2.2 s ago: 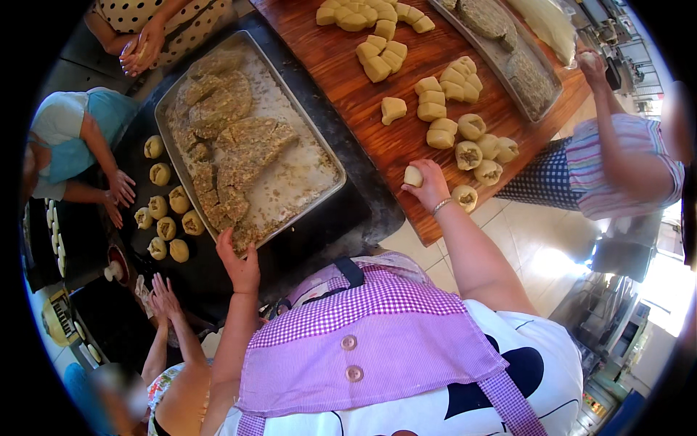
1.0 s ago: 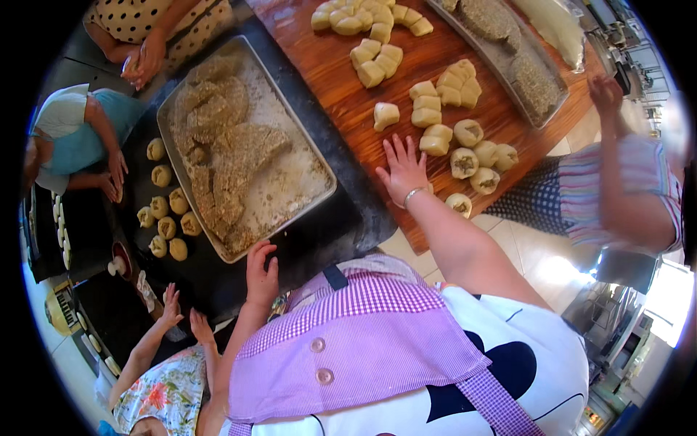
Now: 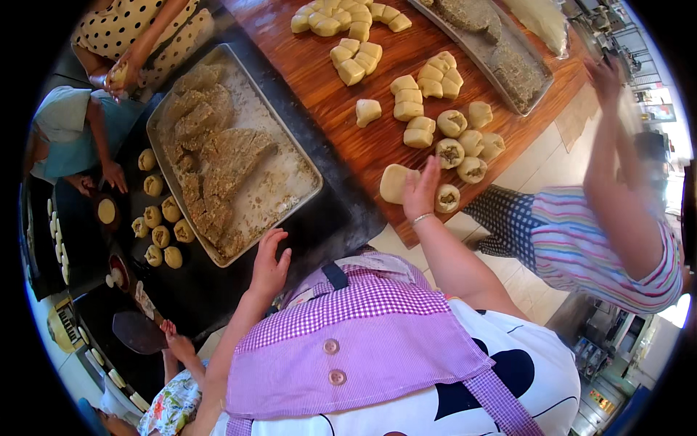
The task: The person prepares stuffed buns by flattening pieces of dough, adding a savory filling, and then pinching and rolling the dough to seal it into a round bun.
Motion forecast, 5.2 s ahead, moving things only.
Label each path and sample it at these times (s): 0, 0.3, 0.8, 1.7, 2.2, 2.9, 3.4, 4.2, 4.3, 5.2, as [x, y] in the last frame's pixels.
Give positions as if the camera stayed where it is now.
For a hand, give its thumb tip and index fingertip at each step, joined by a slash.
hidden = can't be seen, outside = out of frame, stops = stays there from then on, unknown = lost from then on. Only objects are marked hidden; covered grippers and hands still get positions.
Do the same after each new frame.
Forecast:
pale dough piece (bun): [396, 183] [401, 182] [285, 224] [238, 281] [233, 270] [223, 238] [241, 228] [249, 203] [249, 205] [253, 207]
chunk of brown nutty filling: hidden hidden [215, 217] [236, 237] [239, 242] [223, 254] [223, 234] [240, 220] [237, 220] hidden
left hand: [288, 253]/[285, 235] [294, 250]/[292, 234] [245, 234]/[278, 216] [219, 282]/[230, 263] [213, 274]/[224, 255] [212, 234]/[227, 216] [207, 231]/[231, 209] [222, 211]/[238, 201] [217, 215]/[233, 200] [253, 207]/[247, 202]
right hand: [404, 178]/[428, 157] [407, 183]/[420, 178] [297, 225]/[299, 218] [260, 231]/[233, 219] [259, 227]/[238, 230] [247, 233]/[223, 231] [238, 195]/[232, 214] [254, 182]/[244, 199] [252, 178]/[242, 194] [252, 203]/[247, 205]

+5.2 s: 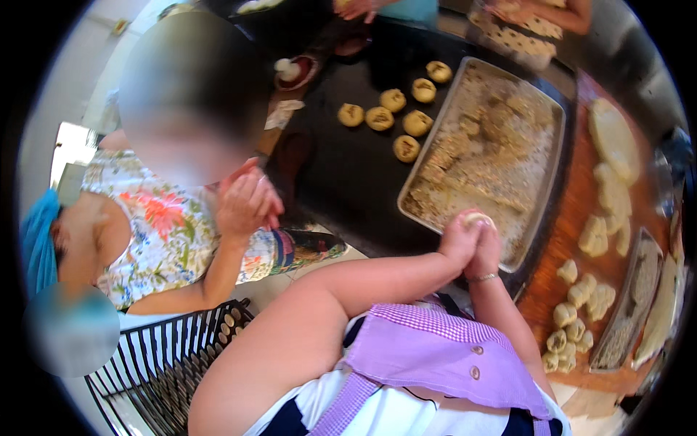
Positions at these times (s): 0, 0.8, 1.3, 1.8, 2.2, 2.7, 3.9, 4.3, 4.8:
pale dough piece (bun): [479, 221] [494, 209] [469, 209] [462, 196] [468, 212] [477, 236] [500, 233] [492, 237] [487, 242]
chunk of brown nutty filling: hidden hidden hidden hidden hidden [478, 237] [498, 224] [497, 235] [493, 240]
left hand: [482, 222]/[479, 212] [488, 204]/[487, 199] [474, 210]/[476, 203] [469, 198]/[462, 186] [476, 228]/[474, 222] [466, 215]/[478, 209] [485, 214]/[492, 218] [501, 251]/[504, 222] [496, 258]/[502, 222]
right hand: [486, 220]/[476, 213] [499, 210]/[480, 203] [486, 207]/[468, 202] [486, 200]/[473, 195] [473, 229]/[473, 215] [502, 230]/[501, 212] [498, 234]/[502, 216] [515, 230]/[499, 223] [510, 236]/[495, 232]

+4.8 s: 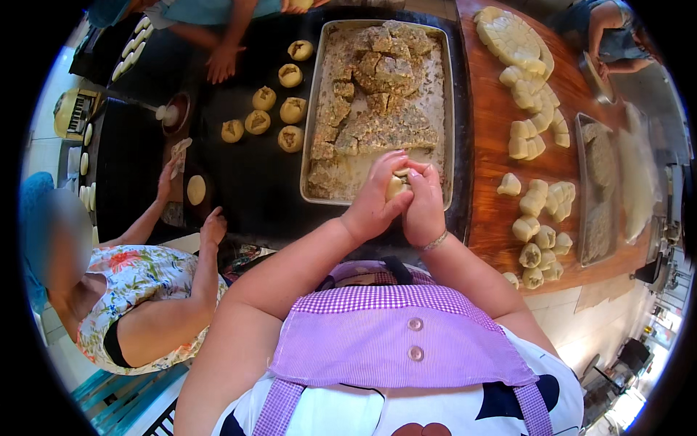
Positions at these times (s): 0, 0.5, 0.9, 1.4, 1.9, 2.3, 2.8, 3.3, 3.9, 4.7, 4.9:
pale dough piece (bun): [397, 183] [409, 226] [410, 211] [393, 213] [389, 208] [394, 238] [374, 230] [378, 207] [250, 147] stops
pale dough piece (bun): [526, 228] [526, 228] [526, 228] [526, 228] [526, 228] [526, 228] [526, 228] [526, 228] [526, 228] [531, 224] [508, 234]
left hand: [412, 197]/[405, 157] [411, 203]/[415, 186] [417, 215]/[415, 191] [408, 218]/[400, 191] [401, 217]/[387, 177] [393, 235]/[399, 205] [385, 224]/[386, 200] [379, 200]/[377, 178] [237, 143]/[232, 149] [345, 182]/[346, 161] [346, 193]/[348, 172]
right hand: [420, 166]/[404, 169] [412, 182]/[394, 187] [427, 173]/[398, 173] [412, 165]/[379, 165] [410, 160]/[370, 164] [395, 167]/[354, 178] [392, 170]/[352, 170] [390, 168]/[355, 163] [465, 225]/[455, 220] [507, 219]/[518, 237] [485, 235]/[503, 234]

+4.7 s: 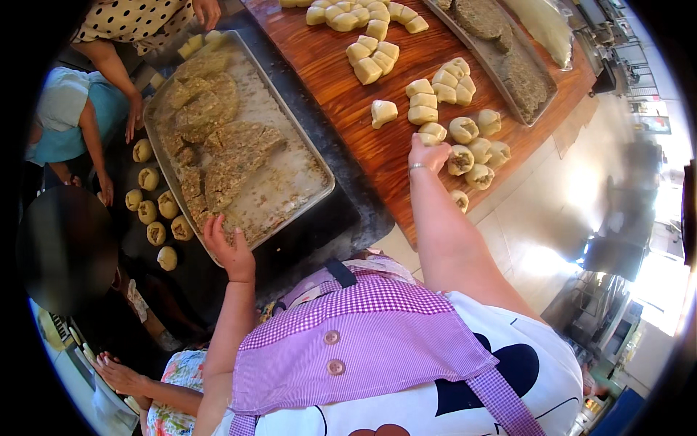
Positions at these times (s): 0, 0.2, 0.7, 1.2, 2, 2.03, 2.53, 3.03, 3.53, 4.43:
pale dough piece (bun): [431, 133] [406, 166] [403, 168] [400, 180] hidden hidden hidden [393, 200] [401, 186] [239, 273]
left hand: [235, 232]/[221, 217] [242, 241]/[229, 225] [262, 237]/[249, 219] [264, 241]/[251, 224] [271, 241]/[268, 228] [272, 242]/[270, 230] [292, 239]/[292, 226] [297, 251]/[296, 238] [300, 257]/[298, 244] [215, 261]/[245, 236]
right hand: [412, 138]/[438, 144] [399, 170]/[417, 156] [390, 176]/[410, 152] [391, 189]/[402, 167] [373, 161]/[385, 135] [371, 162]/[381, 135] [372, 178]/[384, 149] [373, 160]/[382, 133] [411, 187]/[426, 172] [294, 142]/[285, 109]

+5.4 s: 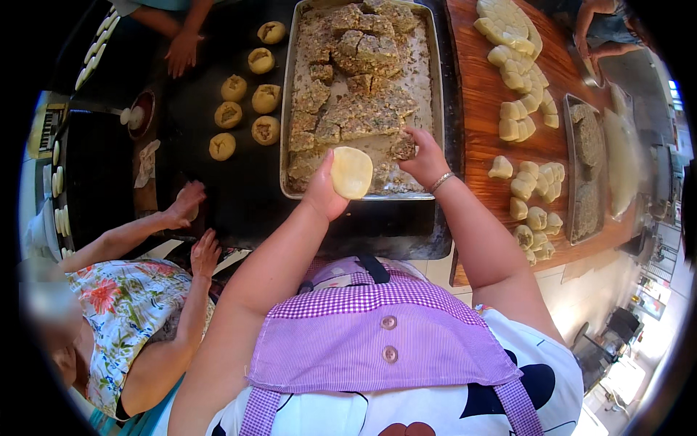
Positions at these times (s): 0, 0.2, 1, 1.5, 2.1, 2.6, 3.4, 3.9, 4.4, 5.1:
pale dough piece (bun): [351, 172] [333, 176] [328, 196] [340, 192] [360, 219] [370, 176] [409, 162] [419, 160] [410, 156] [411, 142]
chunk of brown nutty filling: [404, 147] [402, 162] [324, 191] [337, 181] [353, 177] [370, 172] [418, 173] [425, 161] hidden hidden
small bit of brown nutty filling: hidden hidden [386, 175] [366, 171] hidden hidden hidden hidden hidden hidden
left hand: [328, 151]/[352, 151] [308, 155]/[335, 155] [316, 175]/[330, 175] [320, 163]/[347, 168] [342, 165]/[362, 161] [355, 151]/[369, 142] [413, 161]/[409, 141] [425, 157]/[417, 138] [408, 149]/[408, 137] [412, 148]/[408, 129]
right hand: [402, 161]/[407, 132] [389, 178]/[400, 149] [386, 189]/[393, 155] [362, 187]/[360, 158] [349, 189]/[349, 160] [414, 140]/[416, 128] [430, 156]/[413, 145] [432, 159]/[420, 148] [416, 149]/[408, 135] [421, 139]/[414, 124]

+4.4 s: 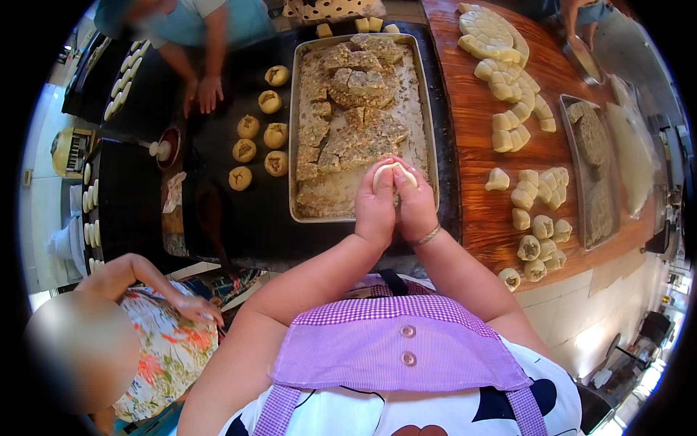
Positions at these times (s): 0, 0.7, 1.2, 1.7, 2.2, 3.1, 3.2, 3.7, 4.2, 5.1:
pale dough piece (bun): [393, 178] [390, 165] [390, 172] [405, 161] [407, 162] [387, 170] [402, 188] [389, 197] [343, 199] [354, 215]
chunk of brown nutty filling: hidden hidden [385, 180] [402, 160] [398, 163] [390, 169] [406, 188] hidden hidden hidden
left hand: [388, 171]/[391, 161] [390, 170]/[388, 153] [370, 163]/[386, 151] [373, 147]/[385, 135] [383, 153]/[385, 146] [399, 181]/[383, 146] [404, 195]/[400, 166] [407, 215]/[382, 155] [364, 211]/[355, 174] [354, 219]/[359, 191]
right hand: [396, 171]/[391, 159] [397, 161]/[393, 148] [395, 164]/[403, 147] [409, 151]/[412, 141] [407, 156]/[402, 149] [418, 168]/[401, 147] [417, 187]/[406, 155] [406, 184]/[390, 180] [369, 172]/[342, 168] [368, 168]/[333, 181]

